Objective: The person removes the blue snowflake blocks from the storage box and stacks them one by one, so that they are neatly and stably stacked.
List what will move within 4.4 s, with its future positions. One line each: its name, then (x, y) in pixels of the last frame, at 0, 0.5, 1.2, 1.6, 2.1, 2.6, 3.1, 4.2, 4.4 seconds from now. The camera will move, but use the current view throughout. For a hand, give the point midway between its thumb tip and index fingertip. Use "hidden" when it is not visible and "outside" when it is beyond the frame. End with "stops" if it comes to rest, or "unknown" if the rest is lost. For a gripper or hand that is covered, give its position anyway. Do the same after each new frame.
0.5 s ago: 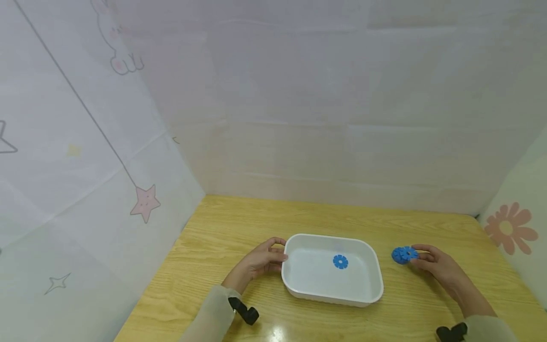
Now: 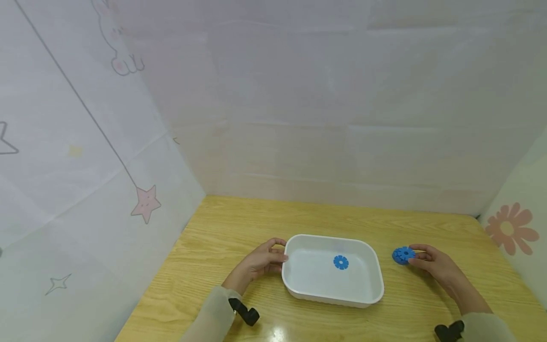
right hand: (403, 253) (402, 253) (401, 254) (400, 255) (401, 253) (396, 241) (376, 243) (342, 257) (338, 261)

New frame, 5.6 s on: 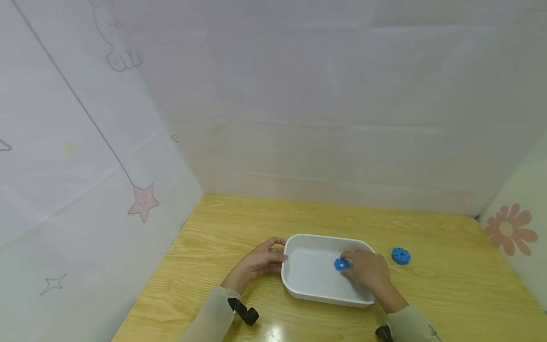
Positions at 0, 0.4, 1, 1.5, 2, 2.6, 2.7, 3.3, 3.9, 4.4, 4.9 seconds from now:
blue snowflake block: (342, 264) (342, 265) (344, 266) (344, 267) (345, 267) (360, 255) (364, 254) (385, 253) (401, 252) stops
right hand: (335, 267) (335, 268) (336, 268) (336, 268) (338, 269) (352, 257) (356, 256) (376, 253) (392, 251) (397, 252) (396, 253)

